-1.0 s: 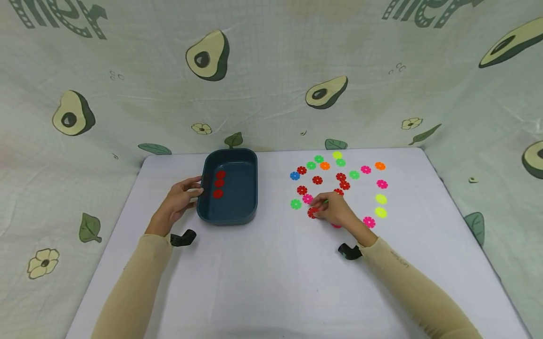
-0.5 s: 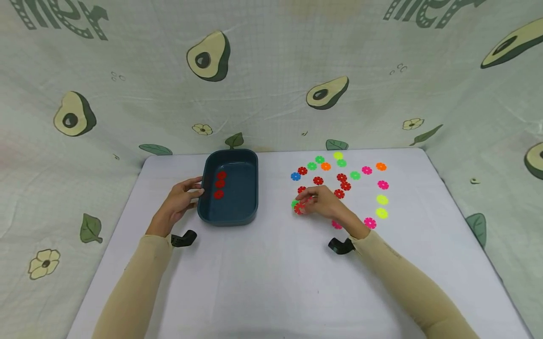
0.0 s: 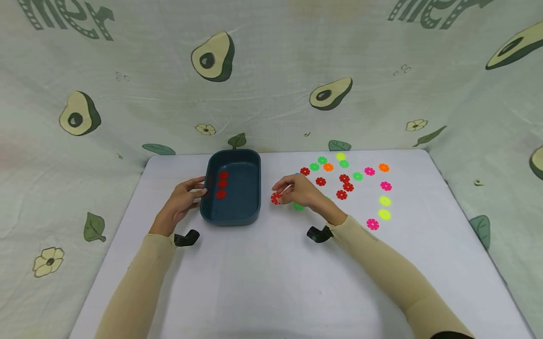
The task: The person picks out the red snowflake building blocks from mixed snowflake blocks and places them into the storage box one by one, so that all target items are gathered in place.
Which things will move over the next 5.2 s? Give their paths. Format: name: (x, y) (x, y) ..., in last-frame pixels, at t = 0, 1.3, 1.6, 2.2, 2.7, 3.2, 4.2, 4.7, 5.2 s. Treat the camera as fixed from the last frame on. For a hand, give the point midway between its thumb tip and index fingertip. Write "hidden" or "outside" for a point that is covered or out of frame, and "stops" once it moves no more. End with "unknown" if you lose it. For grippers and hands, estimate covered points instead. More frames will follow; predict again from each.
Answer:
red snowflake block: (277, 199) (227, 193) (222, 194) (219, 202) (219, 206) stops
right hand: (277, 197) (226, 193) (221, 195) (219, 202) (217, 207) (216, 207) (237, 184) (279, 176) (308, 182)

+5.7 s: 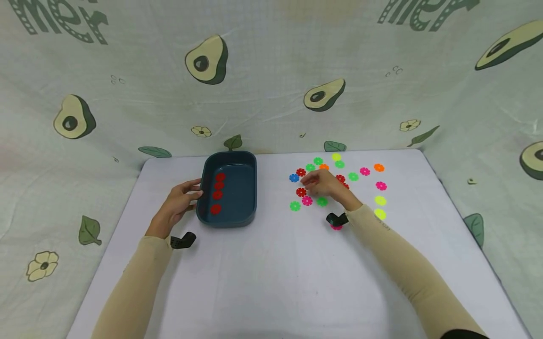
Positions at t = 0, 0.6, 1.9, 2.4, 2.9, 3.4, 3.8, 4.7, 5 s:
red snowflake block: (301, 192) (299, 192) (262, 182) (237, 192) (221, 205) (215, 214) stops
right hand: (306, 189) (299, 191) (264, 181) (237, 190) (219, 204) (212, 213) (212, 214) (214, 204) (229, 191)

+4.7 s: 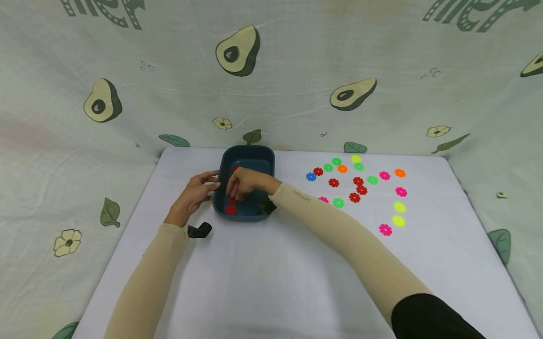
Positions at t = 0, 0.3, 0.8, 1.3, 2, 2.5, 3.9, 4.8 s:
red snowflake block: (355, 197) (355, 197) (355, 197) (355, 197) (355, 197) (356, 197) (325, 186) (273, 170)
right hand: (232, 198) (248, 186) (293, 179) (332, 181) (359, 190) (362, 195) (329, 182) (275, 168)

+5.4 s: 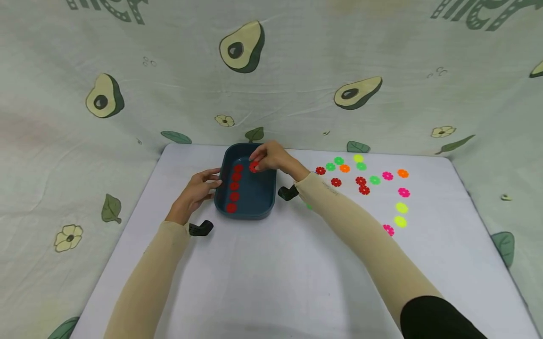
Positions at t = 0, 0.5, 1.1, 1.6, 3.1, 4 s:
right hand: (254, 164) (249, 164) (247, 167) (248, 168) (289, 172) (346, 177)

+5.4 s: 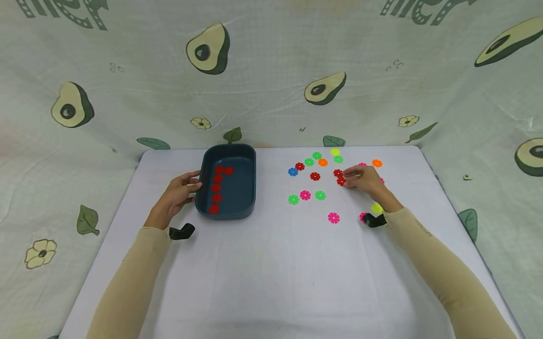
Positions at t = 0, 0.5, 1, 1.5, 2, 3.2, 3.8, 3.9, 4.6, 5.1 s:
red snowflake block: (341, 181) (341, 181) (340, 182) (338, 184) (337, 184) (318, 179) (306, 178) (303, 177) (286, 174) (274, 172)
right hand: (348, 179) (348, 179) (344, 181) (341, 183) (341, 182) (322, 178) (310, 176) (307, 175) (288, 173) (274, 171)

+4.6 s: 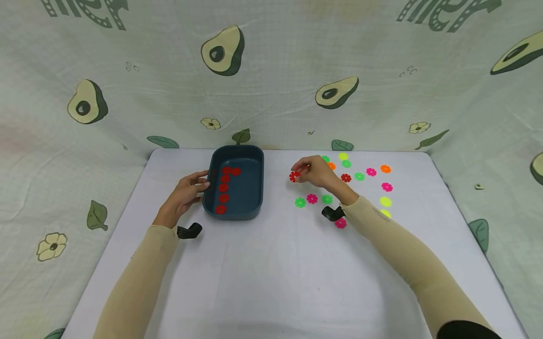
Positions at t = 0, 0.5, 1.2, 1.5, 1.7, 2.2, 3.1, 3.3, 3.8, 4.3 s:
red snowflake block: (294, 176) (282, 174) (260, 171) (251, 171) (246, 172) (237, 172) (232, 174) (230, 176) stops
right hand: (297, 176) (283, 173) (260, 171) (250, 172) (246, 172) (237, 171) stops

